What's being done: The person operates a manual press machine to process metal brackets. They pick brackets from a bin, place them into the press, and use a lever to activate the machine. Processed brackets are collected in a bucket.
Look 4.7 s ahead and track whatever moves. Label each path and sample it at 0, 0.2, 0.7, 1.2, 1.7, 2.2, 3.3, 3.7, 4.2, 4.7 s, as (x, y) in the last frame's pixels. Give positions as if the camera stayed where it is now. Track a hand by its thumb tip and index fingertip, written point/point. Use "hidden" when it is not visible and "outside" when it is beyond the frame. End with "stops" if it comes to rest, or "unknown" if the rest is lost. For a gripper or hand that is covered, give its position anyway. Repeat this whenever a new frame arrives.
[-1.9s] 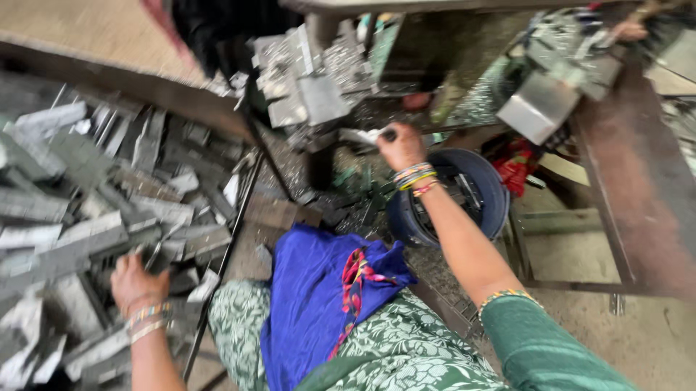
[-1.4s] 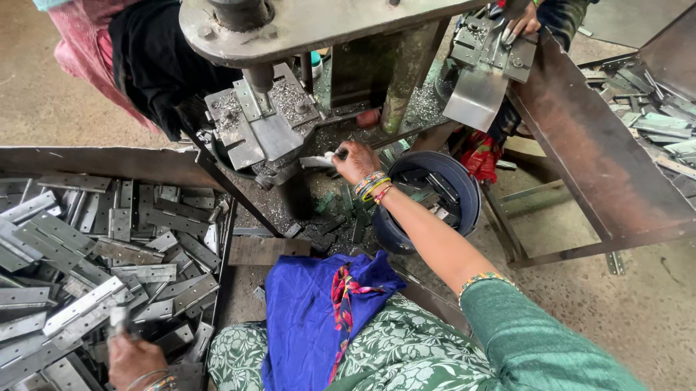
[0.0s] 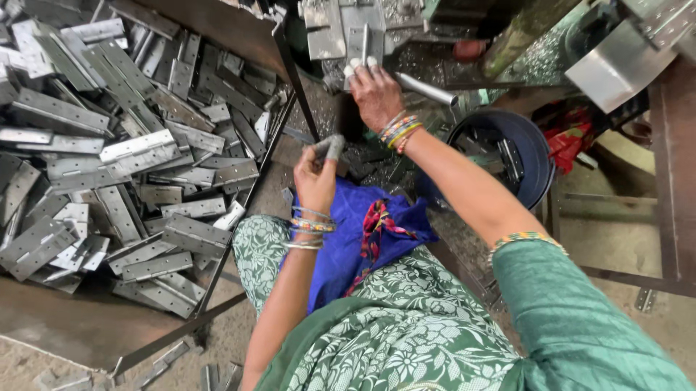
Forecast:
blue cloth with floral trim: (353, 239) (353, 239) (341, 242) (332, 247) (325, 240) (339, 260) (377, 222) (344, 233) (345, 251) (326, 264)
steel hinge bracket with holes: (364, 37) (364, 43) hidden hidden hidden hidden (372, 49) stops
left hand: (334, 152)/(331, 142) (330, 152)/(328, 142) (293, 194)/(277, 188) (256, 179)/(238, 171) (409, 277)/(411, 265) (436, 345)/(460, 322) (308, 199)/(281, 191) (246, 178)/(209, 169) (245, 229)/(235, 215) (240, 230)/(227, 221)
right hand: (356, 88)/(350, 72) (367, 80)/(352, 65) (422, 233)/(400, 201) (475, 263)/(473, 243) (506, 300)/(497, 273) (390, 214)/(392, 213) (472, 172)/(468, 169) (461, 183)/(460, 183) (452, 238)/(445, 235) (419, 267)/(407, 256)

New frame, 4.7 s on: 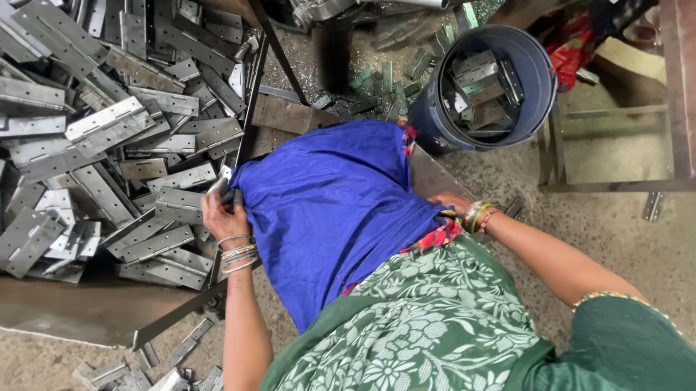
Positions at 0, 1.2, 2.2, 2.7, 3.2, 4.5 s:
blue cloth with floral trim: (332, 212) (354, 98) stops
metal press lever handle: hidden outside (394, 67) (404, 50) (409, 38) (402, 64)
left hand: (237, 194)/(221, 186) (328, 47)/(293, 19) outside outside outside outside
right hand: (426, 205)/(413, 197) (409, 28)/(423, 14) (404, 96)/(411, 82) (420, 86)/(426, 67) (436, 72)/(437, 47) (416, 91)/(421, 76)

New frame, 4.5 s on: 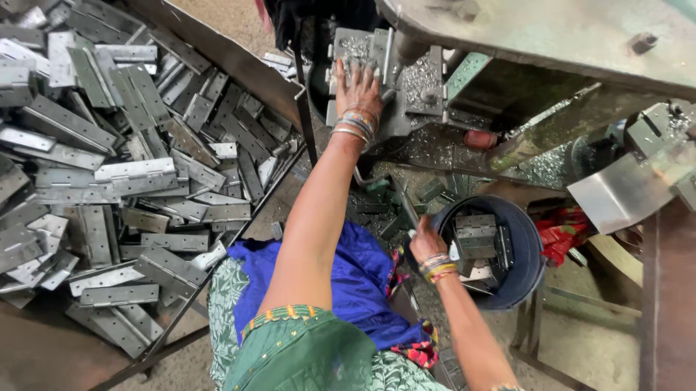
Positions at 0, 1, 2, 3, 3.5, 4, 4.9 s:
metal press lever handle: (410, 211) (423, 196) (421, 197) (411, 204) (406, 208) (416, 194) (412, 193)
steel hinge bracket with holes: (386, 59) (386, 58) (390, 129) (381, 109) (383, 102) (383, 95) (383, 71)
left hand: (379, 97)/(376, 70) (373, 101)/(370, 83) (380, 155)/(388, 138) (373, 146)/(367, 122) (377, 142)/(371, 113) (379, 132)/(373, 109) (376, 109)/(375, 88)
right hand: (416, 232)/(425, 220) (435, 219)/(444, 210) (428, 223)/(439, 210) (389, 158)/(388, 146) (405, 217)/(410, 222) (416, 209)/(424, 204) (408, 215)/(423, 210)

